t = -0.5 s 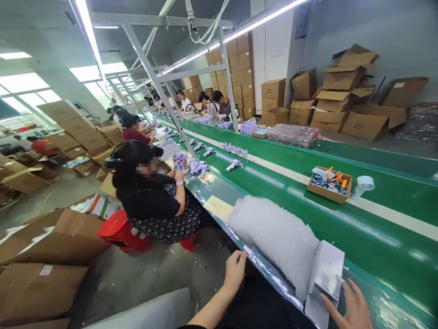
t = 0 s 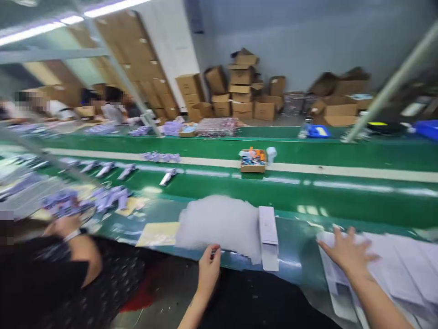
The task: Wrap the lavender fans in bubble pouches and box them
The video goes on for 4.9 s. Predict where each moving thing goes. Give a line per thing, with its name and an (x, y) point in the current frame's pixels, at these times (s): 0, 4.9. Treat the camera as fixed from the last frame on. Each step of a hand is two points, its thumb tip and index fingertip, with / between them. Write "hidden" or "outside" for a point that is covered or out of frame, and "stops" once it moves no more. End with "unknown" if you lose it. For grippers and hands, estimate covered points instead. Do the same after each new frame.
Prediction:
bunch of white product boxes: (359, 270) (333, 243)
left hand: (221, 249)/(222, 247) (305, 226)/(311, 235)
right hand: (326, 239)/(339, 231) (376, 247)/(370, 242)

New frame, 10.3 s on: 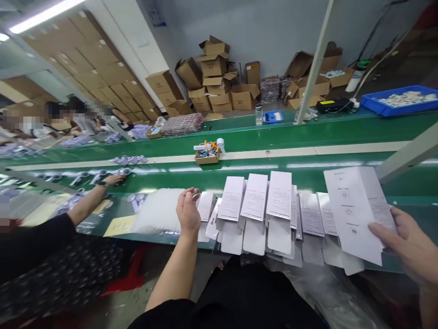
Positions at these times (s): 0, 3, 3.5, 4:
white product box: (357, 213) (181, 206) (206, 207) (207, 204)
left hand: (190, 194)/(194, 190) (163, 218)/(168, 220) (120, 217)/(123, 218) (128, 205)/(128, 208)
right hand: (366, 218)/(367, 204) (171, 207)/(186, 191) (193, 205)/(208, 198) (148, 235)/(152, 241)

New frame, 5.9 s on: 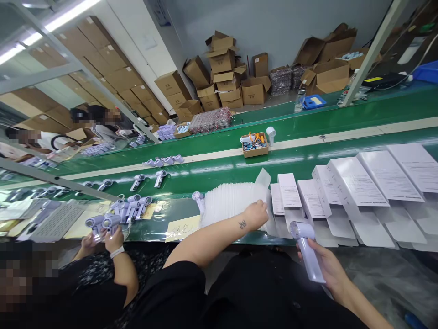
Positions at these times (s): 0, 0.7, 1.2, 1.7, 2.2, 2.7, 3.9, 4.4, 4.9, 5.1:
lavender handheld fan: (307, 249) (281, 254) (290, 270) (287, 265) (262, 223) (230, 194) hidden (260, 159) hidden hidden
lavender handheld fan: hidden hidden hidden hidden hidden hidden hidden (180, 196) (175, 201) (172, 202)
clear bubble pouch: (261, 189) (260, 216) (273, 231) (281, 251) (262, 226) (226, 191) hidden (259, 157) hidden hidden
white product box: (289, 193) (289, 193) (289, 193) (289, 193) (289, 193) (289, 194) (270, 151) (275, 159) (282, 159) (286, 158)
left hand: (260, 215)/(261, 217) (253, 234)/(257, 237) (263, 244)/(268, 245) (280, 241)/(281, 241) (246, 199)/(251, 196) (217, 185)/(219, 188) (260, 148)/(259, 145) (263, 167)/(262, 164) (186, 202)/(183, 205) (184, 203)/(184, 208)
right hand: (303, 241)/(302, 240) (273, 240)/(272, 234) (277, 248)/(280, 239) (287, 249)/(295, 257) (281, 218)/(290, 223) (280, 211)/(273, 207) (261, 162)/(261, 154) unknown

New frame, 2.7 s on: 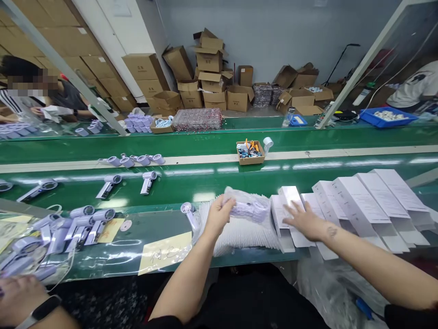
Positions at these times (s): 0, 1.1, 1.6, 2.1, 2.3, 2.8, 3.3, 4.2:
lavender handheld fan: (248, 211) hidden (266, 170) hidden hidden hidden hidden hidden
lavender handheld fan: hidden hidden (173, 212) (165, 218) (161, 220) (321, 220) (329, 271) (318, 265)
clear bubble pouch: (246, 207) hidden (266, 168) hidden hidden hidden hidden hidden
clear bubble pouch: hidden hidden hidden hidden hidden hidden (289, 235) (277, 214)
white product box: (292, 207) (265, 162) (269, 170) (277, 170) stops
left hand: (236, 201)/(236, 204) (269, 159)/(267, 156) (271, 179)/(269, 176) (177, 219)/(172, 223) (176, 220)/(176, 227) (299, 252)/(294, 249) (287, 235)/(285, 233) (287, 237)/(288, 238)
right hand: (296, 228)/(287, 223) (265, 173)/(265, 165) unknown

